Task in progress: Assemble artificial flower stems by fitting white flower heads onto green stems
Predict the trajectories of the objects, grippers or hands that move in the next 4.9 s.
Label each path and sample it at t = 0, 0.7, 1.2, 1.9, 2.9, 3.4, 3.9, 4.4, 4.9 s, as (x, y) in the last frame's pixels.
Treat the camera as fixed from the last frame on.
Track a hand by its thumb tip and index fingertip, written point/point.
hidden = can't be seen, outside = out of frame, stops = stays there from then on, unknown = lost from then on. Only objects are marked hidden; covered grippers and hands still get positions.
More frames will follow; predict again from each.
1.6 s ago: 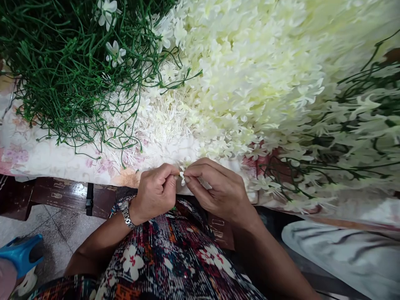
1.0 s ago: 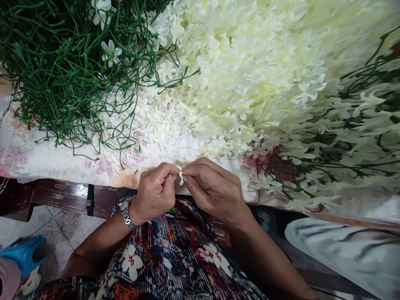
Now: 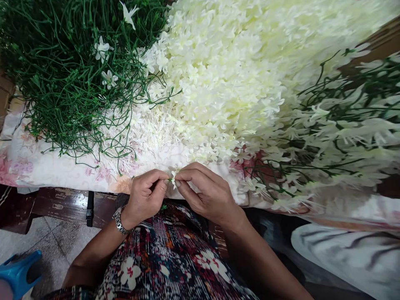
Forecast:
white flower head: (173, 179) (170, 179) (165, 180) (169, 183) (160, 175) (154, 176) (137, 195) (122, 180) (160, 169)
green branched plastic stem: (163, 207) (161, 207) (159, 207) hidden hidden (158, 194) (145, 195) (134, 176) (156, 175)
left hand: (167, 181)/(171, 186) (165, 181)/(172, 185) (161, 181)/(162, 182) (161, 184)/(170, 182) (158, 178)/(164, 182) (155, 181)/(150, 175) (162, 196)/(163, 197) (141, 176)/(147, 177) (166, 169)/(175, 166)
right hand: (181, 182)/(176, 183) (178, 182)/(173, 184) (189, 187)/(185, 178) (177, 185)/(172, 184) (169, 176)/(165, 179) (175, 192)/(167, 190) (160, 211)/(149, 205) (163, 164)/(163, 166) (194, 175)/(191, 175)

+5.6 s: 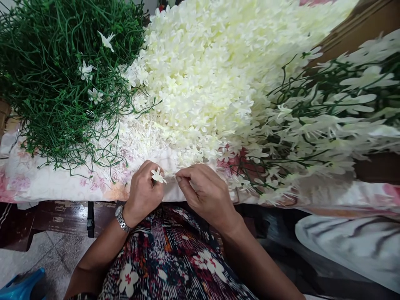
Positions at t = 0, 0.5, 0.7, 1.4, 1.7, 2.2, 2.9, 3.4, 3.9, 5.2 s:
white flower head: (158, 176) (149, 183) (151, 187) (140, 185) (145, 192) (137, 191) (149, 189) (149, 197) (154, 198) (156, 192)
white flower head: (174, 176) (170, 177) (169, 179) (165, 182) (166, 184) (161, 187) (171, 185) (170, 188) (165, 186) (163, 184)
green branched plastic stem: (154, 181) (156, 180) (158, 182) (150, 181) (153, 187) (147, 187) (157, 186) (159, 187) (159, 191) hidden
left hand: (157, 178)/(162, 178) (163, 179)/(167, 182) (164, 181)/(167, 184) (162, 182)/(163, 180) (162, 186)/(166, 185) (158, 185)/(160, 188) (156, 189)/(161, 183) (157, 192)/(169, 186) (153, 196)/(167, 192) (150, 194)/(155, 199)
right hand: (181, 179)/(177, 179) (177, 178)/(173, 179) (176, 179)/(172, 180) (170, 187)/(168, 186) (170, 187)/(167, 188) (161, 196)/(155, 177) (174, 190)/(171, 189) (175, 192)/(170, 190) (174, 190)/(165, 189) (168, 184)/(165, 189)

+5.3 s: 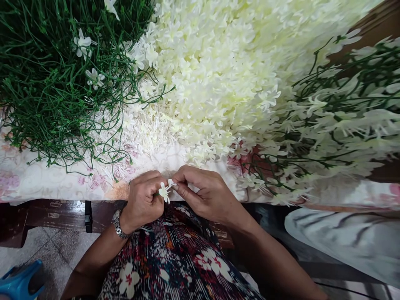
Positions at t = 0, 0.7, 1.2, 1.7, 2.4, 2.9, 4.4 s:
white flower head: (164, 193) (152, 193) (162, 194) (165, 192) (155, 190) (157, 193) hidden
green branched plastic stem: hidden (160, 188) (168, 187) (166, 186) (164, 185) (162, 185) hidden
left hand: (157, 194)/(164, 199) (163, 188)/(171, 195) (161, 191)/(174, 192) (158, 193)/(163, 199) (164, 187)/(169, 191) (161, 189)/(167, 192) (181, 184)/(194, 179)
right hand: (177, 184)/(176, 189) (184, 194)/(179, 184) (183, 190)/(176, 187) (178, 187)/(172, 188) (182, 187)/(176, 188) (177, 187)/(171, 188) (316, 183)/(335, 170)

